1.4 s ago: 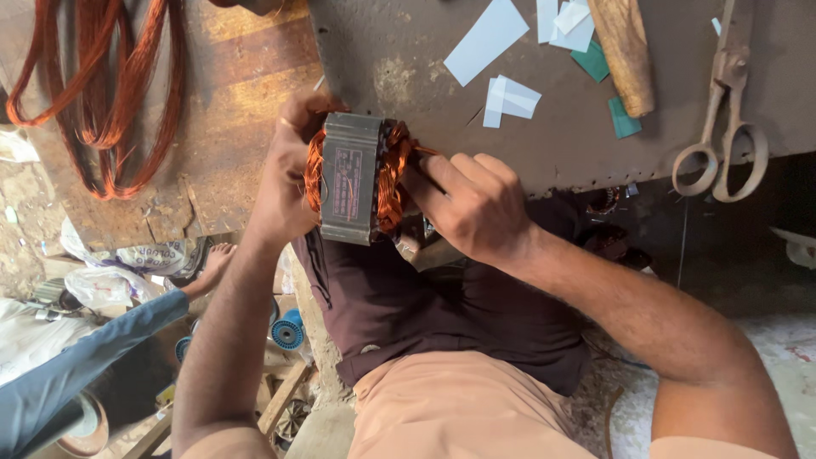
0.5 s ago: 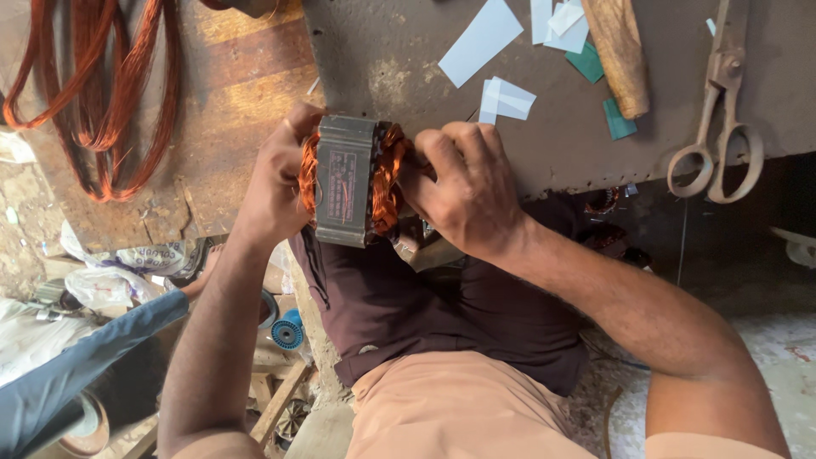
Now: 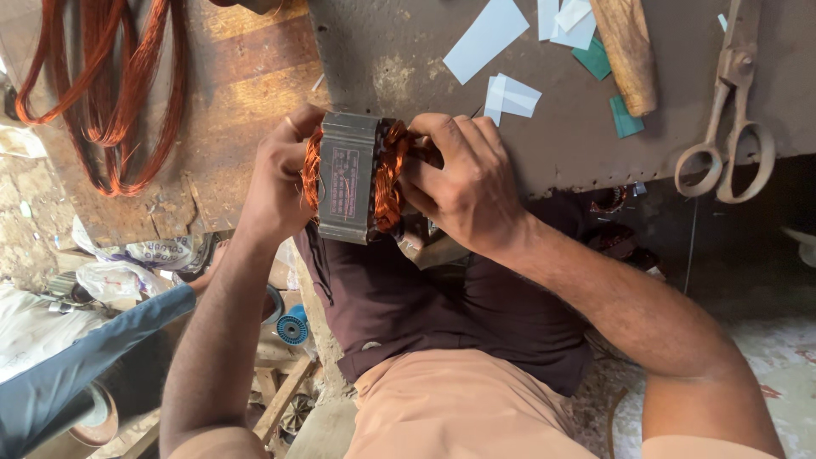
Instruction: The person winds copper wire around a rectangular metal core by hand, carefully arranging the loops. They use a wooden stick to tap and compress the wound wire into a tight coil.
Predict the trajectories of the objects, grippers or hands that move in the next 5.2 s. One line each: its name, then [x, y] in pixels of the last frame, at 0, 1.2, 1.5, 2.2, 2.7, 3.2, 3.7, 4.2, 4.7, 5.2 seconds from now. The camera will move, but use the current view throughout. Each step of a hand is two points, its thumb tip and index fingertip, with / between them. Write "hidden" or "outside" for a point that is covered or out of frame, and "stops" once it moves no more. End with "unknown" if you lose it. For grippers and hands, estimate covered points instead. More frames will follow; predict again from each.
small white insulation strip: [520, 92] [520, 92] [520, 92] [520, 92] [520, 92] [520, 92] [520, 92] [520, 92] [532, 164] [467, 251]
left hand: [353, 169]/[352, 169] [340, 172]/[343, 142] [327, 171]/[326, 134] [352, 160]/[343, 144] [372, 186]/[376, 108] [372, 161]/[374, 96] [369, 165]/[374, 99] [366, 169]/[367, 100] [293, 166]/[263, 138] [454, 259]/[457, 234]
right hand: [400, 177]/[409, 167] [400, 181]/[405, 168] [400, 180]/[402, 164] [415, 163]/[431, 155] [421, 184]/[421, 179] [417, 192]/[423, 180] [419, 193]/[418, 188] [488, 173]/[474, 162] [530, 206]/[545, 170] [478, 260]/[481, 243]

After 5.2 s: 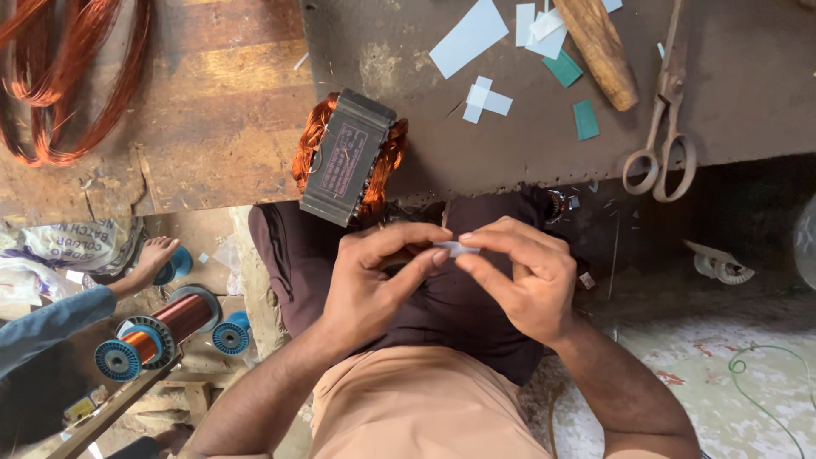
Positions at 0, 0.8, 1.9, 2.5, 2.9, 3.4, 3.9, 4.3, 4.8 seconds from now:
small white insulation strip: [455, 249] [421, 198] hidden hidden hidden hidden hidden hidden hidden
left hand: [443, 256]/[446, 231] [278, 231]/[278, 227] [326, 147]/[315, 111] [335, 144]/[339, 103] [337, 141]/[338, 103] [338, 142]/[340, 108] [330, 144]/[333, 109] [322, 136]/[329, 110] [349, 144]/[349, 88]
right hand: [465, 259]/[469, 241] [436, 210]/[441, 201] [410, 182]/[411, 175] [409, 176]/[418, 179] [407, 179]/[414, 165] [409, 180]/[405, 164] [413, 180]/[396, 162] [413, 176]/[393, 156] [417, 194]/[415, 184]

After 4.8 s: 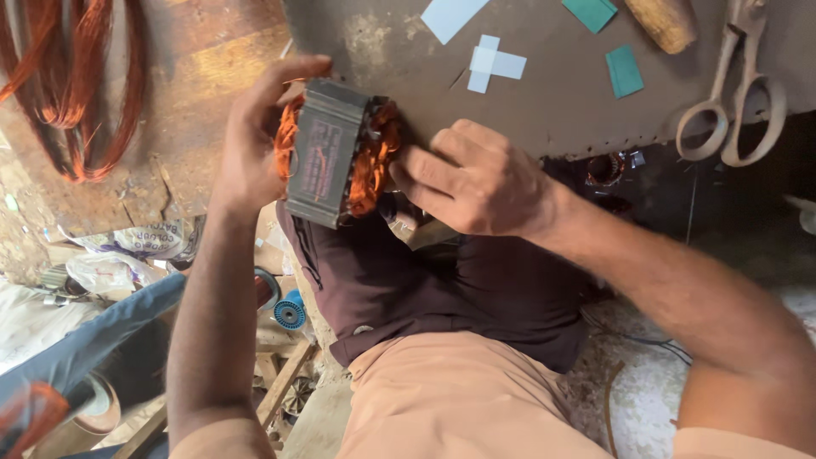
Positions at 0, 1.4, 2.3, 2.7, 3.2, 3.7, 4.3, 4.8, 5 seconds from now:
metal stator core with copper windings: [328, 152] [346, 169] [337, 168] [339, 169] [346, 173] [340, 178] [340, 174] [352, 171] [353, 171]
left hand: [336, 137]/[328, 77] [328, 151]/[342, 121] [321, 135]/[316, 115] [328, 128]/[325, 111] [314, 141]/[339, 86] [339, 141]/[334, 95] [346, 145]/[334, 100] [348, 139]/[342, 98] [310, 151]/[320, 82]
right hand: [412, 182]/[409, 171] [397, 140]/[404, 123] [392, 140]/[398, 121] [415, 182]/[400, 169] [393, 142]/[405, 91] [390, 151]/[383, 100] [384, 137]/[374, 86] [412, 144]/[422, 136] [439, 155]/[446, 149]

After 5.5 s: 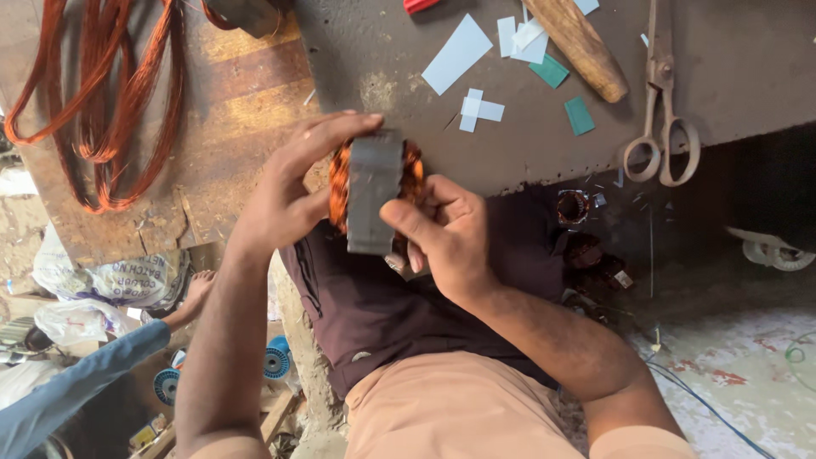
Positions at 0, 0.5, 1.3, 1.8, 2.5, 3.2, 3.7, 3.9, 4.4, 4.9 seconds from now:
metal stator core with copper windings: [375, 191] [372, 178] [367, 184] [362, 185] [361, 182] [358, 183] [361, 189] [360, 190] [354, 189] [351, 188]
left hand: [358, 187]/[367, 126] [375, 184]/[370, 64] [343, 163]/[353, 180] [349, 167]/[347, 184] [351, 168]/[352, 182] [352, 170]/[353, 181] [354, 176]/[360, 160] [348, 176]/[352, 153] [338, 193]/[350, 175] [337, 186]/[344, 166]
right hand: [393, 217]/[400, 218] [408, 182]/[396, 106] [408, 198]/[418, 180] [401, 208]/[410, 195] [416, 210]/[411, 196] [425, 230]/[414, 213] [408, 200]/[408, 182] [399, 202]/[405, 188] [401, 201]/[411, 189] [403, 195]/[401, 173]

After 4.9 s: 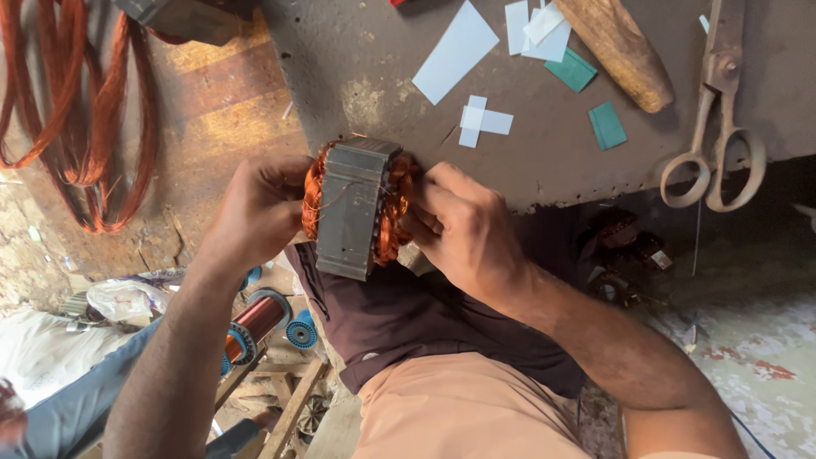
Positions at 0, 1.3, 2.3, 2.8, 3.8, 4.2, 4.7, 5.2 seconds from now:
metal stator core with copper windings: [353, 208] [351, 200] [361, 197] [366, 198] [355, 198] [358, 196] [358, 198] [358, 204]
left hand: [340, 201]/[348, 178] [338, 175]/[333, 161] [299, 145]/[306, 142] [328, 179]/[351, 178] [340, 183]/[343, 163] [338, 189]/[342, 179] [338, 189]/[347, 172] [340, 193]/[341, 171]
right hand: [409, 217]/[406, 196] [409, 238]/[406, 223] [424, 220]/[424, 208] [429, 252]/[430, 234] [428, 251]/[407, 244] [399, 224]/[416, 215] [399, 220]/[417, 220] [403, 221]/[411, 212]

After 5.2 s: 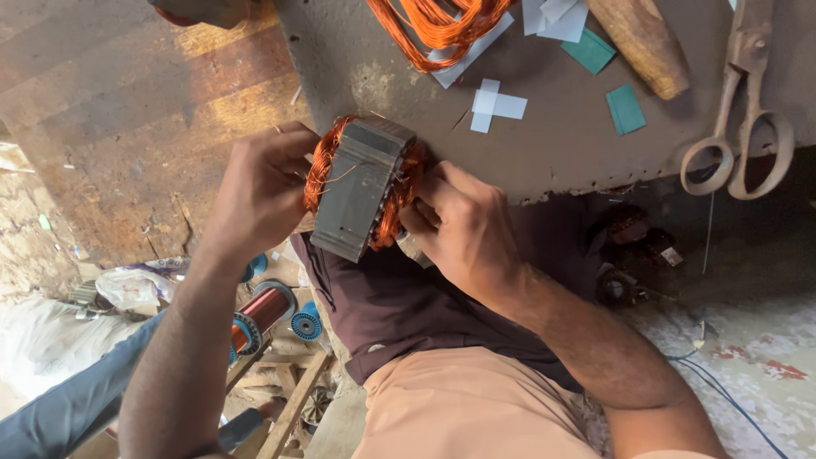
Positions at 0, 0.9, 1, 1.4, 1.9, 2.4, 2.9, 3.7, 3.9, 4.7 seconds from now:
small white insulation strip: [502, 105] [502, 105] [502, 105] [502, 105] [502, 105] [502, 105] [502, 105] [502, 105] [502, 105] [480, 243]
left hand: [344, 177]/[345, 156] [346, 161]/[344, 135] [347, 164]/[346, 134] [347, 160]/[348, 130] [348, 160]/[348, 134] [348, 163]/[348, 135] [350, 159]/[350, 137] [359, 163]/[366, 122] [360, 162]/[365, 120] [370, 288]/[359, 276]
right hand: [406, 205]/[414, 195] [404, 236]/[395, 217] [403, 232]/[396, 216] [398, 232]/[396, 217] [401, 229]/[398, 211] [406, 230]/[401, 215] [408, 227]/[401, 214] [402, 221]/[398, 220] [412, 221]/[421, 218] [498, 250]/[508, 239]

